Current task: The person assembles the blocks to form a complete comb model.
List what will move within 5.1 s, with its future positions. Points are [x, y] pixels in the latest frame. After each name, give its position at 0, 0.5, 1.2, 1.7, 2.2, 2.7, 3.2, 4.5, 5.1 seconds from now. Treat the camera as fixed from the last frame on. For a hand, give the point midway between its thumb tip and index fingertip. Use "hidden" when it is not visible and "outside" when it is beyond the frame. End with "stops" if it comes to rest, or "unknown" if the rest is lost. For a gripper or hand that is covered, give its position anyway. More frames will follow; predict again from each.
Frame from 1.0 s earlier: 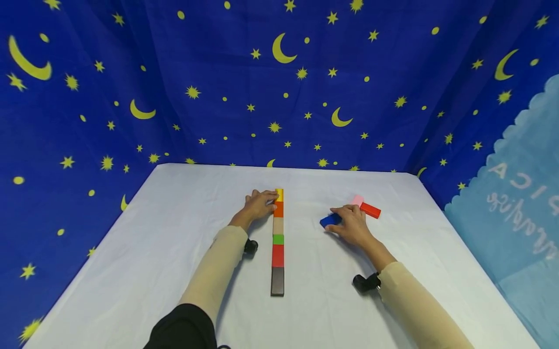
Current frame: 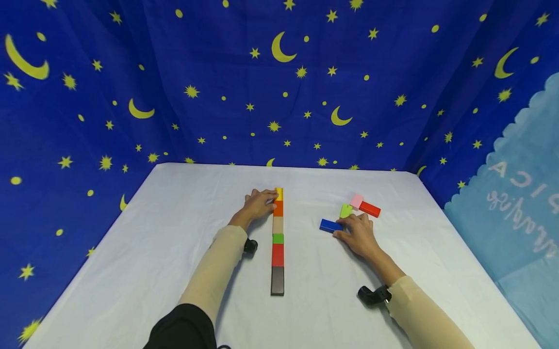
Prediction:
blue block: [331, 226] [314, 216] [309, 209] [308, 207] [309, 207] [301, 197] [295, 194] stops
left hand: [275, 200] [275, 200] [274, 200] [275, 261] [275, 269] stops
right hand: [333, 229] [316, 216] [311, 209] [310, 207] [310, 207] [303, 197] [297, 194] [303, 186] [342, 203]

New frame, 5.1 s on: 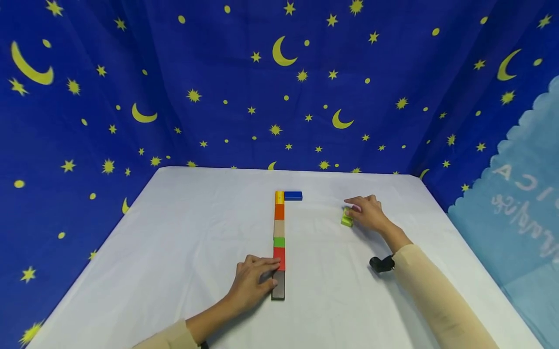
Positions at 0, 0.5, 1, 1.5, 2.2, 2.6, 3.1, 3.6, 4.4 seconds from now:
lime green block: [348, 217] [349, 223] [356, 236] [357, 238] [323, 219] [303, 211] [295, 209] stops
right hand: [344, 206] [342, 214] [356, 236] [359, 241] [326, 220] [306, 211] [297, 208] stops

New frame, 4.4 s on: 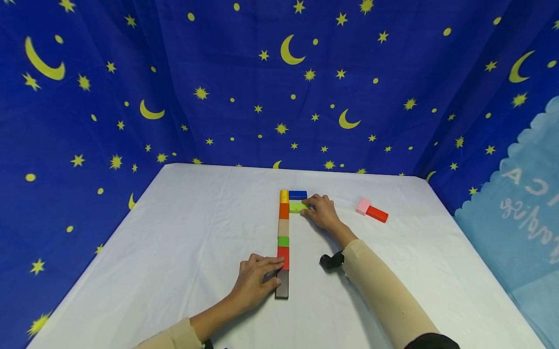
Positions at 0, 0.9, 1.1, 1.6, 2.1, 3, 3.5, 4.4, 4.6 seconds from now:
red block: [377, 214] [376, 213] [376, 213] [377, 213] [378, 219] [325, 225] [307, 223] [299, 221] [299, 221]
right hand: [299, 207] [363, 205] [376, 209] [380, 215] [383, 220] [326, 226] [308, 223] [300, 220] [300, 219]

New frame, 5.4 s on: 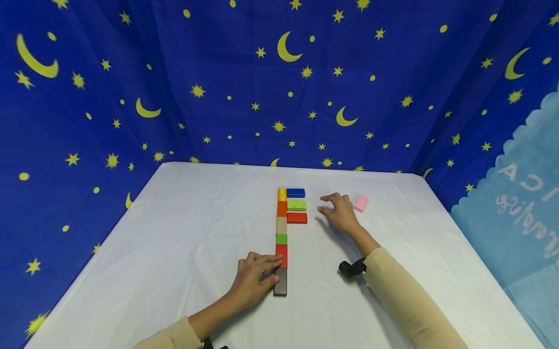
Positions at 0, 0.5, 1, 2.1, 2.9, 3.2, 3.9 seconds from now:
pink block: [361, 203] [361, 201] [361, 206] [346, 217] [304, 231] [299, 231] [298, 231]
right hand: [318, 203] [353, 197] [356, 204] [350, 219] [308, 233] [302, 232] [300, 231]

